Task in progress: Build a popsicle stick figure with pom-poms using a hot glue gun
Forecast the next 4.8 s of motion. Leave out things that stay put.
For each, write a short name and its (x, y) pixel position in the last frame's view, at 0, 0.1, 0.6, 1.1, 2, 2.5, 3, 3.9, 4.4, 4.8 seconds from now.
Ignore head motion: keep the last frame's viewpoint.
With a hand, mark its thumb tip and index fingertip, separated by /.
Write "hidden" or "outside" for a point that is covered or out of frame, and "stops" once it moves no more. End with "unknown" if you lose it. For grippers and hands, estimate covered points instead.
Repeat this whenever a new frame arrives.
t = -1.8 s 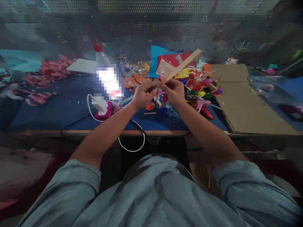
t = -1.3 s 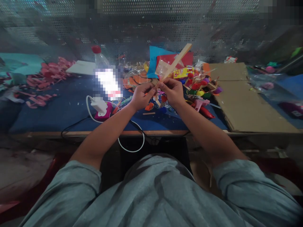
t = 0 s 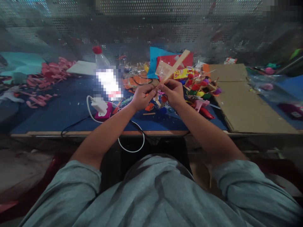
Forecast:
wide wooden popsicle stick: (173, 69) (173, 70) (170, 74) (171, 73) (171, 75) (171, 75) (170, 75) (168, 79) stops
right hand: (160, 85)/(160, 87) (161, 84)/(160, 87) (161, 83)/(161, 87) (161, 82)/(162, 87) (162, 83)/(161, 87) (163, 82)/(162, 87) (164, 81)/(163, 87) (166, 78)/(165, 84) (168, 76)/(167, 83) (168, 76)/(168, 83)

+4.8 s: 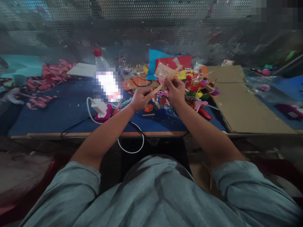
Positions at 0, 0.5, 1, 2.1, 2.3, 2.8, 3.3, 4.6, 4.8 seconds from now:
wide wooden popsicle stick: (165, 82) (165, 81) (161, 83) (161, 85) (161, 86) (161, 86) (161, 86) (158, 89) (158, 91)
left hand: (155, 93)/(151, 100) (159, 98)/(154, 104) (160, 95)/(155, 103) stops
right hand: (166, 78)/(167, 85) (161, 83)/(163, 88) (156, 92)/(157, 93) (157, 91)/(156, 90) (156, 90)/(157, 88) (157, 89)/(158, 91) (157, 88)/(159, 91) (157, 87)/(161, 91) (158, 86)/(162, 91)

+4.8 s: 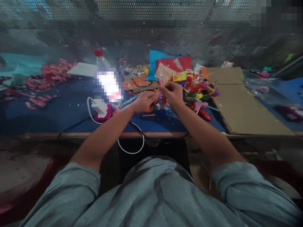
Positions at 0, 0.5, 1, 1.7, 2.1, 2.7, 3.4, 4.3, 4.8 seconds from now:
wide wooden popsicle stick: (159, 91) (158, 92) (157, 94) (156, 95) (156, 95) (156, 96) (156, 96) (156, 96) (161, 90)

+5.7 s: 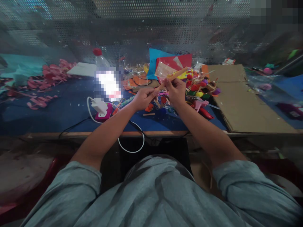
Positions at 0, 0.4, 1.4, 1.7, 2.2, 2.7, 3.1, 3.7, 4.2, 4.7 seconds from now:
wide wooden popsicle stick: (168, 80) (172, 77) (163, 83) (162, 87) (155, 97) (156, 97) (154, 101) (144, 83) stops
left hand: (160, 90)/(156, 100) (161, 88)/(155, 100) (159, 91)/(156, 100) (159, 94)/(153, 103) (161, 94)/(156, 101) (159, 93)/(155, 101) (161, 95)/(154, 103) (146, 75)/(148, 86) (143, 73)/(146, 84) (144, 74)/(148, 84)
right hand: (165, 78)/(164, 85) (158, 84)/(159, 89) (169, 74)/(168, 83) (176, 70)/(172, 80) (164, 79)/(165, 85) (156, 87)/(159, 92) (161, 82)/(159, 89) (170, 73)/(162, 76) (159, 69)/(156, 78) (190, 106)/(199, 102)

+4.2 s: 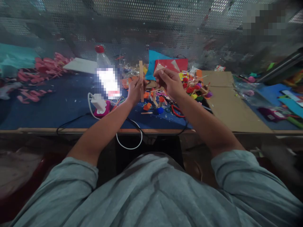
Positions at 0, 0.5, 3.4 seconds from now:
pink hot glue gun: hidden (194, 103) (174, 70)
right hand: (160, 70)/(156, 79) (185, 107)/(193, 103) (164, 72)/(168, 76)

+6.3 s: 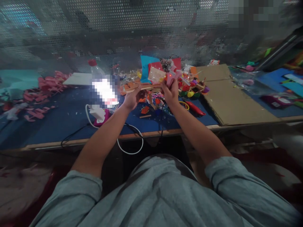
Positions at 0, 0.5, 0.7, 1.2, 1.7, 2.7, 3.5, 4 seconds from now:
wide wooden popsicle stick: (143, 88) (141, 89) (143, 89) (145, 93) (143, 101) (138, 88) (141, 91) (141, 91)
pink hot glue gun: (172, 73) (166, 77) (168, 76) (168, 76) (160, 80) (164, 79) stops
left hand: (140, 81)/(147, 86) (139, 81)/(148, 87) (140, 83)/(149, 87) (133, 78)/(150, 86) (148, 89)/(148, 93) (138, 80)/(136, 81) (142, 83)/(143, 84) (144, 85)/(142, 85)
right hand: (162, 82)/(163, 80) (158, 86)/(159, 81) (160, 82)/(160, 79) (159, 81)/(162, 79) (153, 86)/(155, 83) (161, 81)/(160, 87) (159, 83)/(158, 90) (160, 82)/(159, 91)

